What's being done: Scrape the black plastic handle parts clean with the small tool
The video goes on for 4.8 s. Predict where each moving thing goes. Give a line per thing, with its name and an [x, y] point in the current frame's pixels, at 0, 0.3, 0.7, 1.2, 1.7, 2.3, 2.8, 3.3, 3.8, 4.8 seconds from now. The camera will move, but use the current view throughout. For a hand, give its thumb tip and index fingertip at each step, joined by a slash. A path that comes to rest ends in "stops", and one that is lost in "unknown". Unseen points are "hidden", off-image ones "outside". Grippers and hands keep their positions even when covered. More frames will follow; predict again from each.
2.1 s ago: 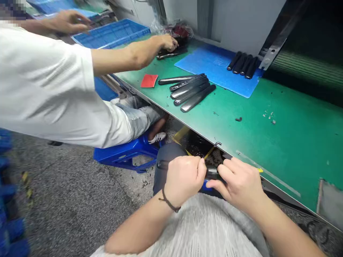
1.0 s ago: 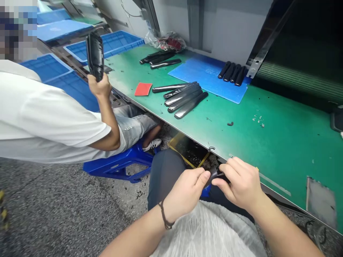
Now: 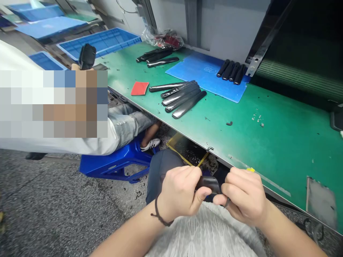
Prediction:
black plastic handle part: [190, 183] [188, 180] [185, 173] [200, 117] [190, 106] [195, 102] stops
black plastic handle part: hidden hidden hidden hidden hidden [274, 164] [205, 185] [175, 163] [175, 161] [189, 176]
small yellow scraping knife: [240, 179] [233, 186] [256, 168] [295, 133] outside outside [224, 189] [217, 196] [213, 208] [233, 167]
left hand: [209, 190]/[199, 188] [211, 182]/[197, 184] [206, 171]/[195, 176] [208, 113]/[208, 112] [205, 99]/[202, 95] [277, 143]/[290, 147] [206, 162]/[221, 164] [166, 141]/[179, 135] [164, 141]/[181, 135] unknown
right hand: [217, 199]/[226, 200] [216, 189]/[221, 187] [242, 164]/[244, 165] [272, 128]/[272, 125] [339, 68]/outside [324, 131]/[314, 131] [208, 182]/[204, 181] [198, 188]/[199, 177] [195, 195]/[191, 200] [217, 163]/[216, 163]

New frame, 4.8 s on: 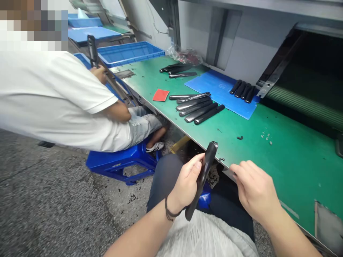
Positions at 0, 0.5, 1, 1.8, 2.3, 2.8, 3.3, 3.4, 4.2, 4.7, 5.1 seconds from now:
black plastic handle part: [205, 183] [212, 192] [211, 184] [209, 171] [195, 165] [179, 163] [191, 172] [198, 174] [207, 198] [211, 190] [213, 204]
small yellow scraping knife: [248, 180] [260, 164] [248, 172] [235, 189] [233, 198] [233, 194] [213, 197] [220, 200] [235, 194] [245, 193] [243, 184]
right hand: [233, 174]/[230, 174] [219, 175]/[239, 173] [215, 184]/[230, 181] [202, 209]/[216, 199] [195, 211]/[210, 204] [219, 182]/[211, 165] [200, 197]/[200, 194] [204, 197]/[205, 197] [203, 216]/[219, 209] [212, 199]/[220, 194] [230, 183]/[228, 183]

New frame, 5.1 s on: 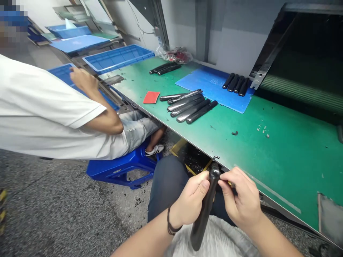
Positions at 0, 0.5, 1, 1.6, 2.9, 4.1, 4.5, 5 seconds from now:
black plastic handle part: [206, 206] [210, 204] [206, 197] [207, 199] [208, 196] [194, 169] [187, 161] [176, 161]
small yellow scraping knife: [236, 183] [243, 195] [243, 193] [243, 191] [238, 194] [225, 204] [226, 205] [233, 203]
left hand: [208, 178]/[215, 190] [210, 209]/[206, 209] [209, 195]/[208, 201] [210, 194]/[206, 205] [208, 162]/[209, 181] [180, 137]/[191, 149] [168, 138]/[178, 144] [156, 137]/[167, 143]
right hand: [222, 182]/[220, 183] [217, 228]/[233, 207] [225, 199]/[232, 205] [214, 205]/[229, 201] [209, 202]/[218, 201] [191, 216]/[206, 214] [202, 203]/[208, 209] [222, 187]/[210, 166]

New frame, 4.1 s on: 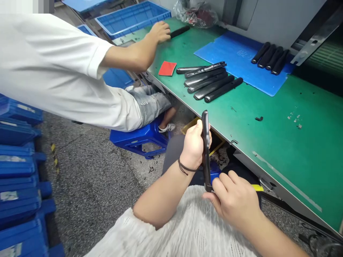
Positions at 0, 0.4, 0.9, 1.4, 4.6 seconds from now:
black plastic handle part: [207, 151] [200, 142] [189, 140] [217, 108] [232, 88]
small yellow scraping knife: [240, 188] [241, 189] [243, 188] [245, 187] outside
left hand: [200, 115]/[210, 130] [185, 115]/[195, 123] [173, 113]/[183, 121] [235, 92]/[234, 72] [204, 144]/[209, 137]
right hand: [204, 192]/[218, 193] [215, 183]/[221, 189] [232, 172]/[222, 150] [230, 181]/[226, 171] outside

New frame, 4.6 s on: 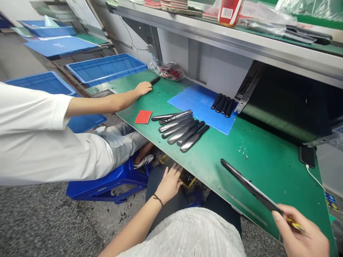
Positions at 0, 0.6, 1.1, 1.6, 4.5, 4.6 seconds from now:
black plastic handle part: [253, 188] [203, 174] [199, 179] [178, 169] [217, 194] [210, 198]
small yellow scraping knife: [295, 226] [247, 192] [228, 218] [198, 207] [226, 221] [219, 224]
left hand: [180, 180]/[185, 172] [200, 172]/[212, 170] [197, 167]/[211, 168] [172, 157]/[184, 154] unknown
right hand: [268, 211]/[271, 212] [229, 189]/[231, 178] [213, 199]/[209, 201] [187, 207]/[179, 207] [214, 220]/[211, 218] [205, 228]/[203, 225]

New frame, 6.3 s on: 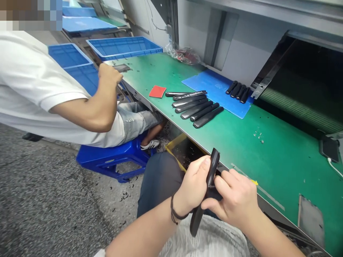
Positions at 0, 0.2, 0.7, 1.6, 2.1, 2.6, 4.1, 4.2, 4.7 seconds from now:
black plastic handle part: [205, 191] [205, 187] [205, 181] [179, 164] [181, 164] [198, 185] [206, 184] [204, 185] [207, 194]
small yellow scraping knife: [236, 185] [235, 185] [232, 192] [210, 189] [206, 186] [217, 198] [228, 183] [231, 183] [241, 183]
left hand: [211, 155]/[213, 173] [209, 151]/[213, 167] [208, 144]/[212, 159] [167, 142]/[174, 145] [170, 146]/[176, 149] [200, 178]/[197, 181] [204, 178]/[205, 190] [203, 180]/[202, 191] [206, 194]/[207, 198]
right hand: [203, 200]/[219, 192] [200, 204]/[217, 195] [200, 207]/[216, 202] [203, 191]/[203, 184] [198, 188]/[197, 173] [204, 198]/[205, 192] [224, 182]/[219, 181] [228, 182]/[220, 182] [210, 200]/[223, 197]

